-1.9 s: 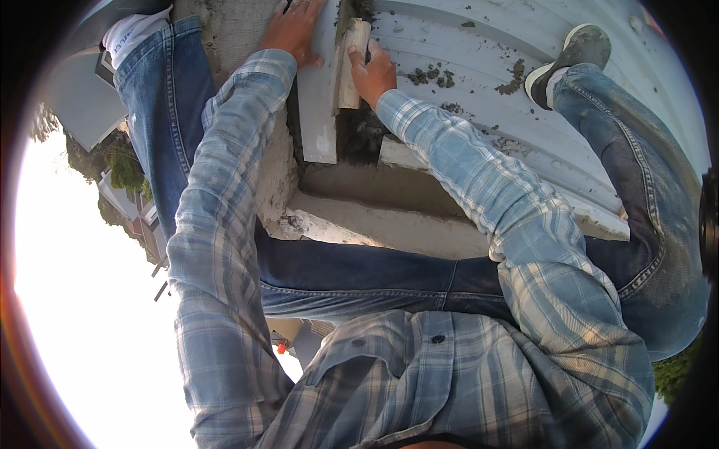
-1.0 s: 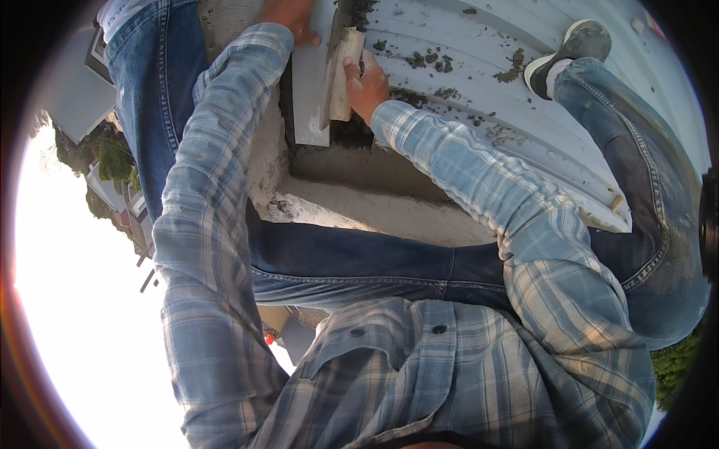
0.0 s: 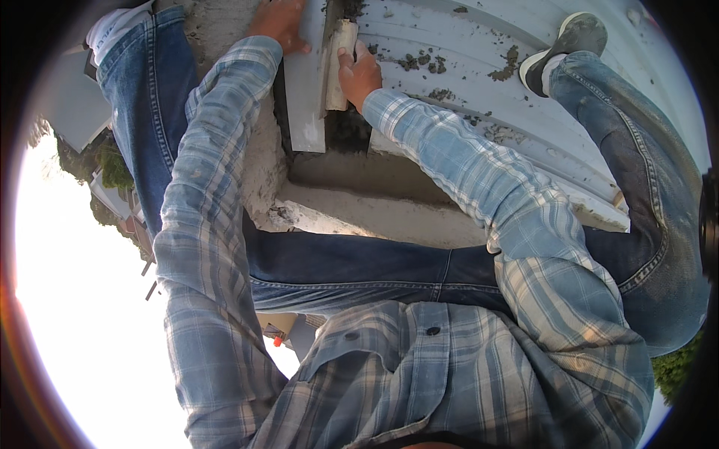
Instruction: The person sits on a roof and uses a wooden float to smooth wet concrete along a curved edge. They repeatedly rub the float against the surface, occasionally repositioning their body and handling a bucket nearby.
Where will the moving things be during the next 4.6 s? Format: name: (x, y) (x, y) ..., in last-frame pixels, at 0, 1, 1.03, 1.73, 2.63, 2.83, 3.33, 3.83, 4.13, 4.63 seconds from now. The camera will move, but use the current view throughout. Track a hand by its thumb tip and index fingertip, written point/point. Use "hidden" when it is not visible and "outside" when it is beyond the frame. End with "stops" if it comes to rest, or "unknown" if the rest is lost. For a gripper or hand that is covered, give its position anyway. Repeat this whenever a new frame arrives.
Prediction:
wooden float: (338, 65) (337, 51) (338, 60) (333, 97) (336, 52) (332, 82) (334, 76) (332, 73) (340, 46) (342, 45)
right hand: (337, 54)/(350, 49) (339, 38)/(348, 37) (337, 47)/(348, 47) (336, 75)/(349, 68) (338, 39)/(349, 37) (336, 61)/(350, 54) (339, 55)/(351, 53) (337, 49)/(348, 49) (342, 32)/(356, 30) (340, 34)/(352, 39)

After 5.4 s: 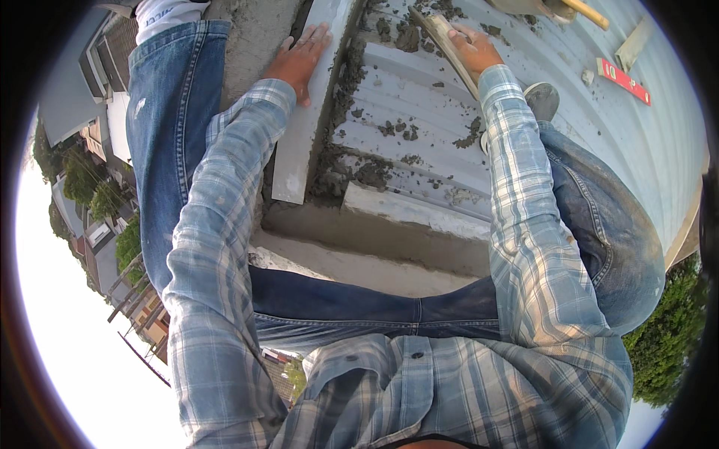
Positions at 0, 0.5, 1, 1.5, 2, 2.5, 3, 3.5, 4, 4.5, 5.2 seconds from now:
wooden float: (447, 49) (446, 61) (399, 78) (352, 117) (321, 141) (320, 131) (325, 114) (331, 106) (327, 103) (335, 120) (335, 98)
left hand: (301, 99)/(332, 34) (309, 88)/(342, 27) (303, 96)/(326, 33) (301, 99)/(323, 34) (297, 99)/(319, 35) (297, 99)/(316, 36) (298, 96)/(318, 33) stops
right hand: (452, 32)/(453, 25) (439, 47)/(437, 39) (412, 53)/(408, 51) (364, 99)/(366, 97) (330, 121)/(341, 113) (329, 113)/(341, 103) (330, 101)/(341, 97) (334, 97)/(344, 94) (335, 95)/(344, 91) (345, 108)/(350, 105) (339, 86)/(347, 86)

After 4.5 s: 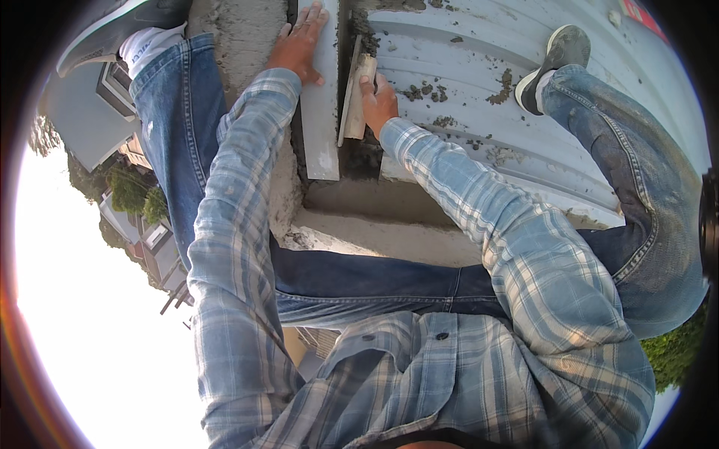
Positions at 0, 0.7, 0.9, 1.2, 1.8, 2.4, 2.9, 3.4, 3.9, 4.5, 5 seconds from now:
wooden float: (356, 94) (350, 73) (345, 127) (350, 80) (343, 142) (342, 136) (368, 124) (346, 118) (346, 136) (357, 137) (361, 134)
right hand: (362, 80)/(369, 76) (351, 61)/(361, 59) (347, 105)/(356, 96) (351, 67)/(360, 67) (347, 114)/(357, 110) (346, 111)/(353, 110) (377, 103)/(379, 115) (350, 103)/(355, 105) (348, 116)/(355, 119) (362, 114)/(361, 120) (366, 112)/(363, 116)

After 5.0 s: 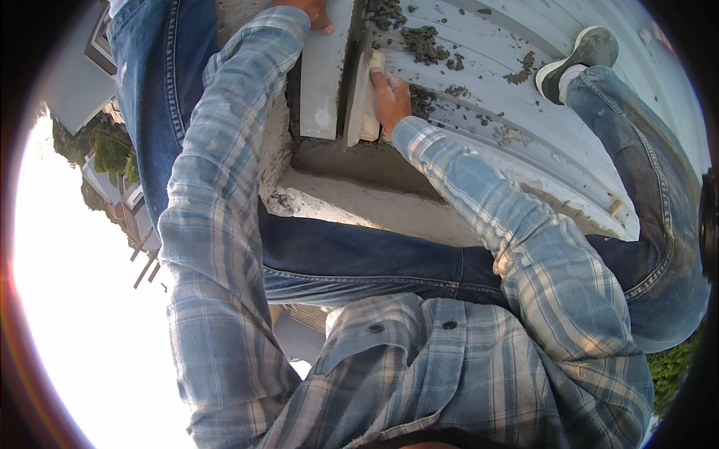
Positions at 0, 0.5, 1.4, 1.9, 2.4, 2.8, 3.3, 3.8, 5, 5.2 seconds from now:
wooden float: (364, 92) (366, 89) (372, 81) (363, 80) (354, 89) (371, 76) (340, 103) (342, 85) (386, 71) (357, 85)
right hand: (374, 68)/(368, 74) (377, 65)/(372, 74) (383, 60)/(377, 67) (381, 59)/(379, 67) (366, 66)/(364, 75) (380, 61)/(387, 55) (352, 81)/(368, 69) (355, 62)/(372, 47) (383, 48)/(392, 45) (359, 71)/(374, 62)

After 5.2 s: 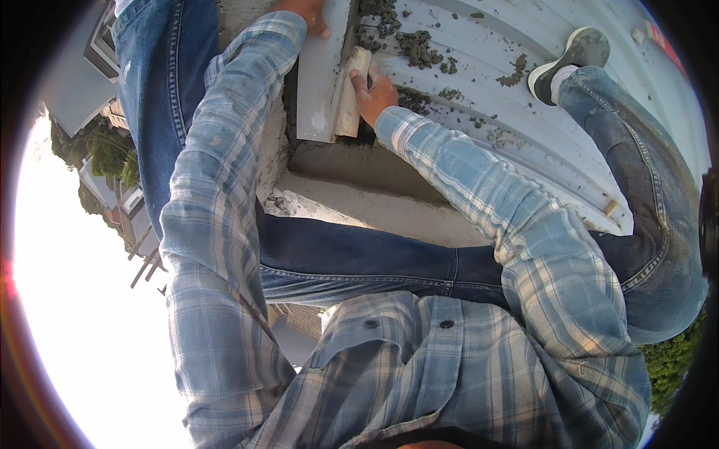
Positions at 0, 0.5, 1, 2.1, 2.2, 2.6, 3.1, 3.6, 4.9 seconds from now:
wooden float: (351, 91) (348, 75) (345, 87) (346, 63) (346, 46) (343, 87) (337, 88) (340, 79) (336, 135)
right hand: (352, 77)/(368, 68) (349, 69)/(366, 58) (349, 75)/(363, 65) (350, 57)/(366, 45) (353, 38)/(369, 27) (347, 63)/(360, 54) (345, 63)/(352, 61) (351, 55)/(358, 51) (341, 112)/(349, 112)

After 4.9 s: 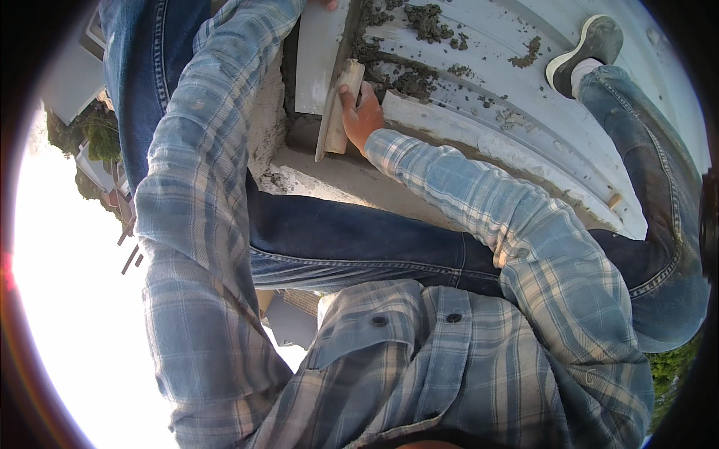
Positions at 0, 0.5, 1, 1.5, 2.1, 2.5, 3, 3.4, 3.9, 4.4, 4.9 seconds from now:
wooden float: (338, 108) (333, 128) (335, 127) (330, 152) (347, 136) (337, 125) (330, 136) (339, 122) (339, 128) (336, 141) outside
right hand: (344, 84)/(353, 84) (342, 100)/(349, 99) (341, 102)/(348, 105) (344, 121)/(349, 126) (355, 111)/(354, 121) (346, 99)/(350, 103) (341, 109)/(346, 113) (346, 102)/(351, 106) (346, 105)/(351, 107) (344, 118)/(349, 124) unknown

